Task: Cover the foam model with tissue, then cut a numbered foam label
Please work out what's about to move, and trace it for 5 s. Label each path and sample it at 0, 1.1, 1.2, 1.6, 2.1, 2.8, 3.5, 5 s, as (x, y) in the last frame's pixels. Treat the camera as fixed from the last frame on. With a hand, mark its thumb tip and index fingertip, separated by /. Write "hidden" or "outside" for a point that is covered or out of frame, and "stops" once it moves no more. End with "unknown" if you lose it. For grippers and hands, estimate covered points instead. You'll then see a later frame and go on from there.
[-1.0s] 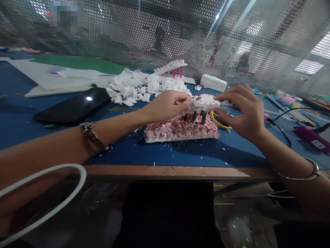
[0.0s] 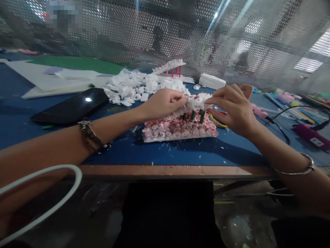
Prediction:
left hand: (186, 101)/(177, 109) (187, 102)/(179, 111) (186, 102)/(177, 110) (187, 102)/(179, 111) (202, 85)/(190, 102) (203, 69)/(195, 84) (189, 92)/(183, 99) (190, 93)/(182, 98)
right hand: (208, 108)/(204, 104) (206, 109)/(203, 107) (208, 110)/(205, 105) (208, 106)/(206, 107) (217, 101)/(211, 91) (224, 100)/(222, 104) (214, 102)/(216, 103) (214, 104)/(212, 105)

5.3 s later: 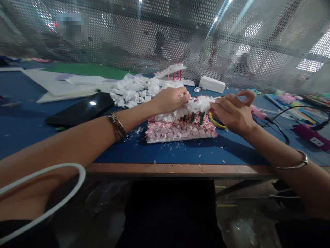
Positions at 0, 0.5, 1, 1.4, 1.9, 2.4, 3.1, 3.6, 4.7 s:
foam model with pink roses and white tissue: (182, 122) (182, 122) (182, 122) (182, 122) (182, 122) (180, 122) (176, 121) stops
left hand: (190, 96)/(183, 101) (190, 96)/(182, 101) (190, 95)/(183, 101) (190, 96)/(182, 101) (190, 96)/(185, 101) (194, 95)/(179, 102) (187, 94)/(175, 102) (203, 78)/(216, 63) (199, 117)/(202, 92)
right hand: (212, 108)/(210, 108) (212, 110)/(212, 100) (208, 107)/(208, 109) (208, 108)/(206, 108) (212, 110)/(212, 105) (223, 100)/(225, 100) (222, 101)/(223, 102) (220, 99)/(219, 100) (204, 97)/(207, 102)

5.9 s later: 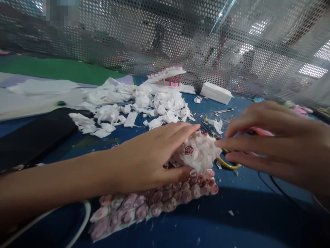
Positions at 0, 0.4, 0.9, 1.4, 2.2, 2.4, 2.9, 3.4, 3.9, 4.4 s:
foam model with pink roses and white tissue: (162, 179) (162, 179) (163, 177) (161, 173) (170, 108) (175, 107) (188, 92) (191, 88) (194, 96) (193, 100)
left hand: (193, 170)/(200, 126) (190, 166)/(199, 127) (184, 165)/(199, 127) (166, 150)/(182, 129) (165, 110)/(172, 51) (168, 114)/(175, 56) (179, 120)/(184, 68) (171, 115)/(183, 80) (178, 126)/(181, 89) (187, 136)/(182, 71)
right hand: (228, 152)/(218, 151) (222, 156)/(214, 151) (228, 168)/(211, 156) (236, 163)/(214, 150) (231, 125)/(228, 119) (229, 125)/(227, 124) (228, 125)/(231, 129) (237, 116)/(231, 128) (231, 140)/(219, 129) (234, 132)/(232, 128)

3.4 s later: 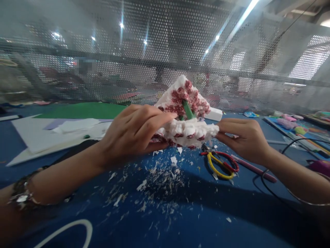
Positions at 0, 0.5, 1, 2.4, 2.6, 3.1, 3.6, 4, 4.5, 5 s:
foam model with pink roses and white tissue: (181, 117) (184, 122) (183, 125) (170, 145) (169, 147) (174, 170) (170, 166) (168, 173) (163, 176) (162, 175)
torn strip of white tissue: hidden hidden hidden hidden hidden hidden (211, 126) (214, 120) (237, 120) (213, 162)
left hand: (169, 136)/(174, 116) (174, 143)/(174, 120) (180, 149)/(173, 111) (172, 124)/(163, 111) (171, 124)/(168, 119) (181, 139)/(175, 127) (179, 136)/(176, 129) (177, 145)/(176, 130) (170, 150)/(173, 130) (169, 150)/(173, 131)
right hand: (212, 132)/(213, 141) (209, 148)/(204, 142) (208, 143)/(211, 141) (204, 149)/(204, 155) (207, 137)/(219, 150) (209, 129)/(210, 132) (215, 127)/(220, 138) (222, 111)/(227, 123) (245, 101)/(256, 113) (223, 136)/(239, 144)

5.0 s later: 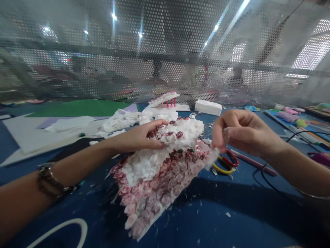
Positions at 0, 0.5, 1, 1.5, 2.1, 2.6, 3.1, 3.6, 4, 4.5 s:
foam model with pink roses and white tissue: (160, 172) (159, 172) (160, 175) (164, 183) (161, 181) (160, 184) (160, 179) stops
torn strip of white tissue: (212, 158) hidden hidden hidden (216, 209) (216, 209) (208, 180) (200, 151) (192, 153) (190, 145)
left hand: (166, 146)/(170, 126) (165, 145)/(171, 126) (164, 147)/(171, 126) (170, 154)/(179, 137) (168, 151)/(175, 140) (168, 151)/(174, 141) (165, 149)/(171, 137) (167, 151)/(171, 137) (167, 152)/(172, 138) (166, 152)/(173, 138)
right hand: (221, 130)/(239, 138) (195, 154)/(201, 151) (205, 132)/(214, 143) (203, 138)/(208, 141) (213, 144)/(210, 140) (214, 152)/(216, 151) unknown

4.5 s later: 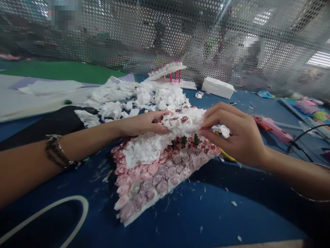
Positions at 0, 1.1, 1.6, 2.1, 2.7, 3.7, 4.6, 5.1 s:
foam model with pink roses and white tissue: (162, 161) (162, 161) (161, 162) (161, 161) (160, 164) (160, 164) (161, 163) (160, 143)
left hand: (168, 132)/(176, 118) (168, 131)/(175, 116) (168, 130)/(175, 116) (169, 132)/(176, 117) (168, 140)/(179, 124) (170, 137)/(178, 123) (169, 140)/(179, 125) (170, 122)/(176, 109)
right hand: (201, 128)/(204, 134) (207, 124)/(203, 128) (210, 127)/(207, 132) (208, 129)/(203, 136) (208, 134)/(206, 139) (207, 136)/(204, 137) (209, 144)/(206, 142) (247, 89)/(239, 101)

